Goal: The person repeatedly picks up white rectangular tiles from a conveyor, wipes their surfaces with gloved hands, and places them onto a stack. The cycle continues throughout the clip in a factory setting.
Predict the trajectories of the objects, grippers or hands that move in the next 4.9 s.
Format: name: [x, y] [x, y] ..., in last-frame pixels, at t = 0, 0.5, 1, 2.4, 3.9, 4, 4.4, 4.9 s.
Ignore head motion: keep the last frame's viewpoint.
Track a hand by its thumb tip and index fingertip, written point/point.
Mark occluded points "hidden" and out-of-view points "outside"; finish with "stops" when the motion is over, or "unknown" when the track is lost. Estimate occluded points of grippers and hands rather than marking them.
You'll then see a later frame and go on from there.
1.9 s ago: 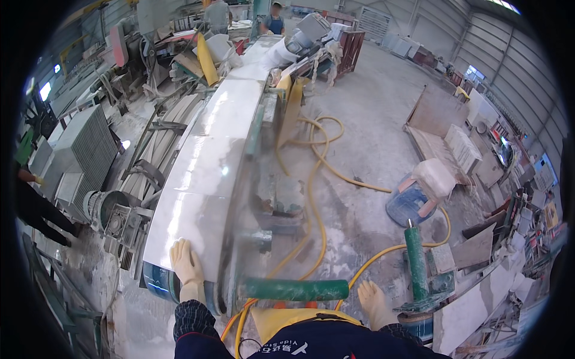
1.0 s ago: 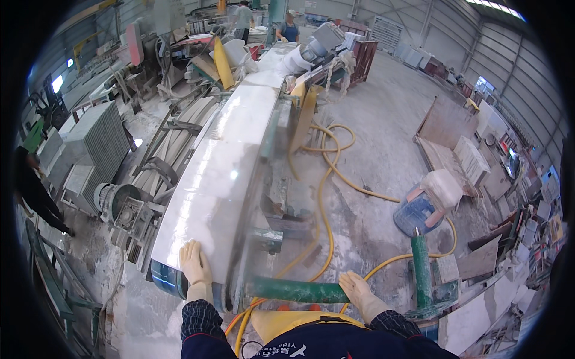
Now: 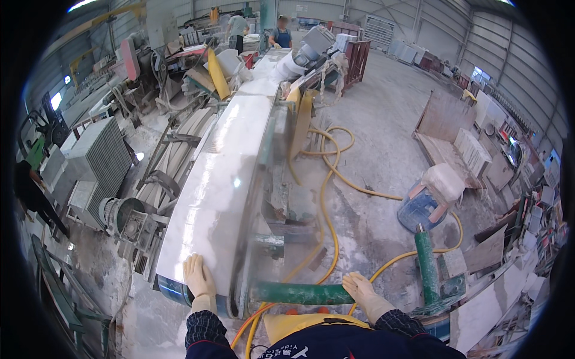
white marble tile: [199, 248] [199, 248] [199, 248] [199, 248] [206, 253] [207, 253] [204, 259] [199, 265]
left hand: [204, 267]/[201, 258] [203, 270]/[200, 261] [203, 273]/[200, 264] [212, 274]/[202, 262] [215, 282]/[200, 270] [215, 282]/[201, 271] [217, 285]/[204, 272] [195, 303]/[197, 302]
right hand: [353, 278]/[350, 273] [353, 278]/[350, 274] [353, 278]/[351, 274] [358, 271]/[349, 271] [247, 238]/[247, 235] [247, 238]/[247, 236] [232, 256]/[231, 252] [213, 279]/[216, 273]

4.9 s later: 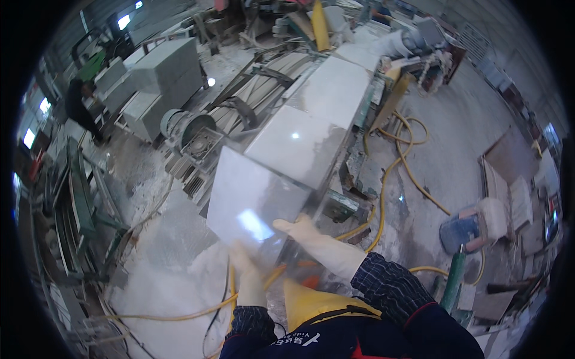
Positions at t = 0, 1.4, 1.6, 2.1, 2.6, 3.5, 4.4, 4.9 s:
white marble tile: [255, 203] outside outside [418, 358] outside outside outside outside
left hand: [237, 240]/[237, 238] [419, 345]/[419, 343] [420, 341]/[418, 340] [427, 333]/[426, 329] [428, 334]/[427, 331] [414, 318]/[414, 328] [427, 327]/[419, 329] [428, 324]/[423, 325]
right hand: [275, 223]/[278, 217] outside outside/[388, 357] [389, 358]/[387, 353] [395, 357]/[395, 355] outside/[404, 357] outside/[421, 353] outside

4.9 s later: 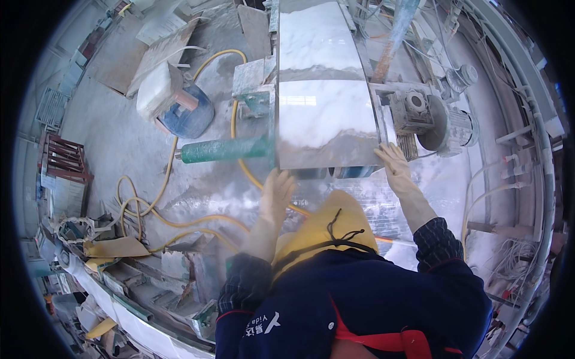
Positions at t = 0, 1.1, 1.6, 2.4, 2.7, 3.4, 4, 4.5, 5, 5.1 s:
white marble tile: [327, 124] hidden [321, 86] stops
left hand: [270, 178]/[276, 172] [225, 336]/[222, 331] [230, 358]/outside [188, 330]/[181, 335] [202, 337]/[194, 340] outside outside outside stops
right hand: [383, 162]/[375, 151] [295, 124]/[297, 106] [284, 131]/[279, 118] [317, 195]/[319, 187] [284, 208]/[288, 202] [262, 218]/[264, 212] [282, 211]/[284, 205] [267, 220]/[269, 216] [276, 218]/[277, 215] [275, 220]/[276, 216]

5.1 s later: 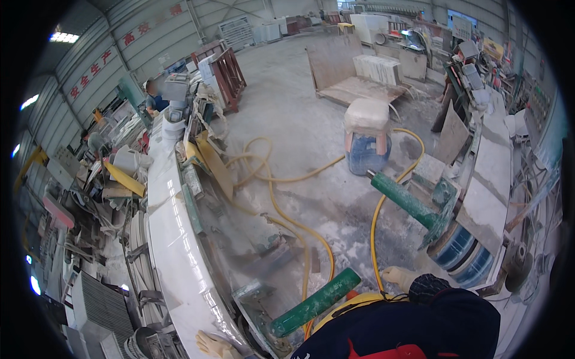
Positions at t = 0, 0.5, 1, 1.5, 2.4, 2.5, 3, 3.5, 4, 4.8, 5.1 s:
white marble tile: [207, 325] [207, 325] [207, 325] [207, 325] [205, 345] [204, 346] [205, 356] [206, 358] [209, 358] outside outside
left hand: [208, 335]/[199, 332] [210, 337]/[200, 335] [211, 340]/[200, 337] [229, 350]/[217, 346] [234, 350]/[221, 349] [234, 350]/[221, 350] [237, 349]/[227, 350] [240, 351]/[228, 351] [242, 352]/[228, 352] [245, 355]/[235, 357] [246, 355]/[233, 355]
right hand: [381, 275]/[381, 274] [382, 276]/[382, 274] [382, 277]/[382, 276] [379, 242]/[379, 245] [237, 315]/[239, 313] [235, 318]/[238, 317] [213, 350]/[201, 349] outside [179, 327]/[171, 326] outside [184, 329]/[174, 326]

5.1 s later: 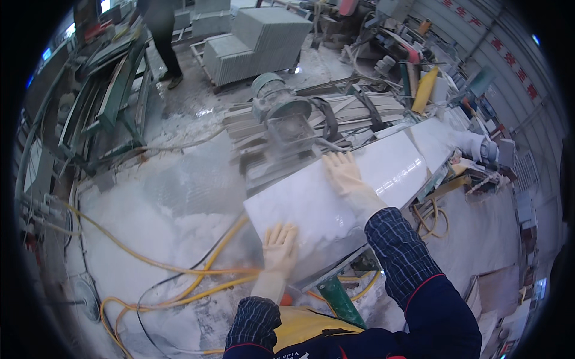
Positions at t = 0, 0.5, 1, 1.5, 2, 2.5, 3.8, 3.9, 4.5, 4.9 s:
white marble tile: [307, 218] [312, 219] [302, 221] [398, 261] outside outside outside outside outside outside
left hand: [295, 244]/[294, 229] [288, 242]/[291, 230] [255, 229]/[253, 227] [324, 236]/[320, 226] [387, 354]/[379, 355] outside outside outside outside outside
right hand: [325, 172]/[325, 158] [343, 251]/[337, 245] [319, 246]/[315, 236] [382, 298]/[376, 281] outside outside outside outside outside outside/[418, 356]

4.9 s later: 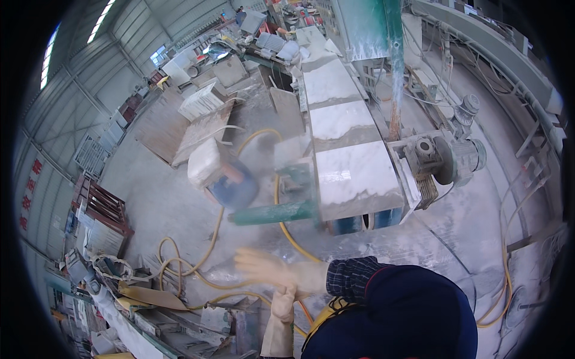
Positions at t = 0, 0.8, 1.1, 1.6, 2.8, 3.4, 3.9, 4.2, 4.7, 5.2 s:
left hand: [292, 282]/[302, 285] [310, 279]/[311, 290] [333, 274]/[331, 287] [262, 275]/[260, 274] outside outside outside outside outside outside
right hand: [253, 256]/[241, 252] [279, 230]/[269, 234] [315, 235]/[308, 242] [420, 294]/[422, 295] [315, 301]/[318, 293] [341, 278]/[345, 272] [337, 294]/[336, 294] [334, 288]/[340, 282] [331, 292]/[341, 288] [330, 295]/[341, 293]

